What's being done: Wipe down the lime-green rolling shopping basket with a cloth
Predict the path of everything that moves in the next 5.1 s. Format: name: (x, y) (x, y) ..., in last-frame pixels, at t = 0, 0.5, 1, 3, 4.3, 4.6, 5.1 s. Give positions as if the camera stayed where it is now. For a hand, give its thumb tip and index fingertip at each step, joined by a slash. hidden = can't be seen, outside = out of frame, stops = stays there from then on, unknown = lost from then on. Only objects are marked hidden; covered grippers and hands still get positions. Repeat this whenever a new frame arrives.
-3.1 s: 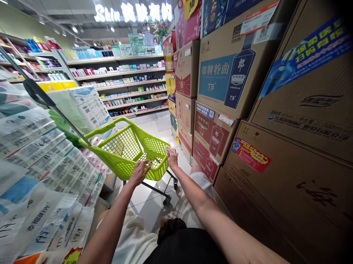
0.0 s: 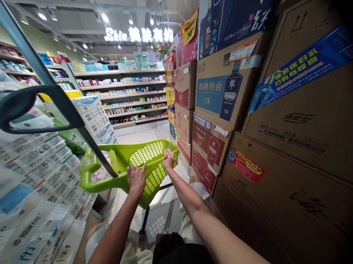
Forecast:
lime-green rolling shopping basket: (135, 166) (136, 166) (137, 165) (142, 161) stops
small pale pink cloth: (168, 153) (167, 161) (142, 163) (155, 163) hidden (142, 160) (139, 164)
left hand: (139, 172)/(145, 166) (141, 171)/(146, 166) (133, 172)/(136, 172) (131, 168)/(130, 170) (114, 167)/(117, 160) (117, 167)/(119, 161) (109, 173)/(116, 161)
right hand: (166, 161)/(164, 152) (161, 165)/(163, 155) (149, 169)/(144, 160) (152, 168)/(154, 158) unknown

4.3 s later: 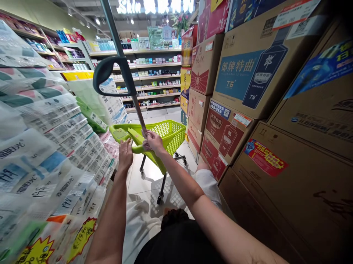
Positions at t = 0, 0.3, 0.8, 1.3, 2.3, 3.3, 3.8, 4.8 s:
small pale pink cloth: hidden (153, 141) (151, 144) (143, 145) (162, 152) (160, 142) (164, 144) (142, 144)
left hand: (129, 144)/(131, 138) (132, 144)/(133, 140) (125, 148)/(131, 139) (121, 150)/(132, 141) (129, 147)/(141, 145) unknown

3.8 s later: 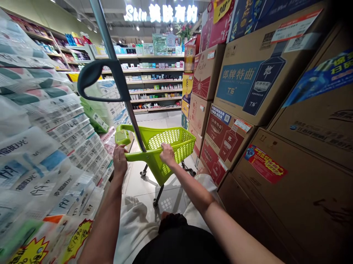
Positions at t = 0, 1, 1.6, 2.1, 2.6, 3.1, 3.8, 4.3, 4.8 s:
lime-green rolling shopping basket: (159, 148) (157, 147) (153, 142) (149, 142) (148, 146) (150, 146) (153, 145) stops
small pale pink cloth: (165, 147) (144, 146) (161, 148) (153, 151) (163, 155) (169, 146) (179, 136) (171, 141) hidden
left hand: (121, 150)/(127, 153) (125, 152)/(132, 154) (133, 150)/(138, 148) (127, 145)/(131, 141) (122, 140)/(127, 141) (131, 142)/(134, 147) (137, 141)/(138, 148) (140, 142)/(138, 149) (140, 144)/(141, 152)
right hand: (166, 152)/(162, 145) (145, 147)/(144, 140) (159, 159)/(156, 148) (153, 156)/(146, 150) (165, 147)/(158, 144) (160, 150)/(153, 144) (180, 142)/(176, 134) (163, 134)/(160, 136) unknown

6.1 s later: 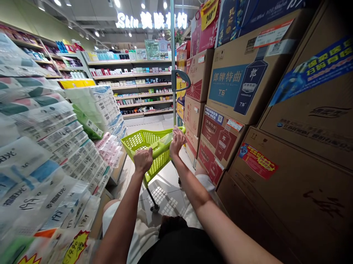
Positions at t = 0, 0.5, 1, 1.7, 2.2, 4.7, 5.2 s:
lime-green rolling shopping basket: (152, 150) (151, 149) (146, 151) (143, 150) (140, 153) (146, 152) (146, 153)
small pale pink cloth: (177, 134) (170, 138) (165, 138) (161, 147) hidden (168, 152) (169, 137)
right hand: (177, 136)/(175, 132) (165, 141)/(161, 138) (156, 146)/(152, 148) (159, 153)/(158, 145) unknown

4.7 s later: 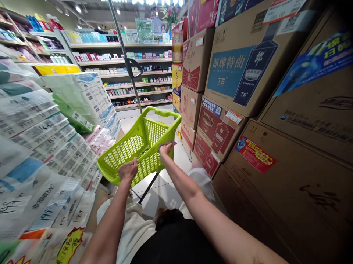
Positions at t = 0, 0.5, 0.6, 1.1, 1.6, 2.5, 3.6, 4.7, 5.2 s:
small pale pink cloth: (163, 147) (164, 131) (162, 138) (160, 141) (172, 132) (171, 134) (165, 146) (153, 153) (162, 149)
left hand: (137, 158)/(135, 167) (137, 159)/(138, 167) (139, 158)/(139, 166) (119, 165)/(122, 165) (124, 166)/(126, 165) (125, 167)/(127, 164) (140, 171)/(144, 167) (139, 172)/(142, 166) (134, 173)/(135, 167)
right hand: (158, 144)/(160, 138) (166, 140)/(160, 131) (162, 147)/(155, 136) (158, 148)/(153, 137) (172, 136)/(172, 129) (168, 141)/(172, 134) (162, 150)/(164, 142) (153, 153)/(151, 155) (158, 154)/(156, 156)

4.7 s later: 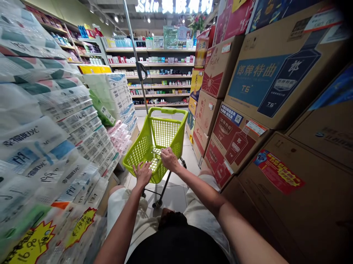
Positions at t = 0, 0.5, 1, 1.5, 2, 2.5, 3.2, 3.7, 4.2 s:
lime-green rolling shopping basket: (157, 144) (159, 145) (160, 145) (159, 146) (162, 145) (164, 145) (164, 144) (160, 141) (153, 144)
small pale pink cloth: (165, 152) (174, 149) (175, 157) (174, 162) (173, 162) (171, 166) (167, 165) (191, 155) (181, 167)
left hand: (150, 168)/(153, 163) (145, 168)/(146, 162) (147, 167)/(147, 161) (142, 167)/(144, 161) (147, 160)/(151, 154) (148, 157)/(154, 150) (147, 158)/(152, 147) (154, 160)/(162, 152) (153, 160)/(162, 151)
right hand: (165, 152)/(162, 153) (170, 154)/(168, 155) (174, 165)/(170, 167) (169, 169)/(165, 169) (170, 170)/(163, 166) (175, 174)/(166, 173) (159, 174)/(153, 171) (187, 164)/(185, 159) (171, 167)/(169, 160)

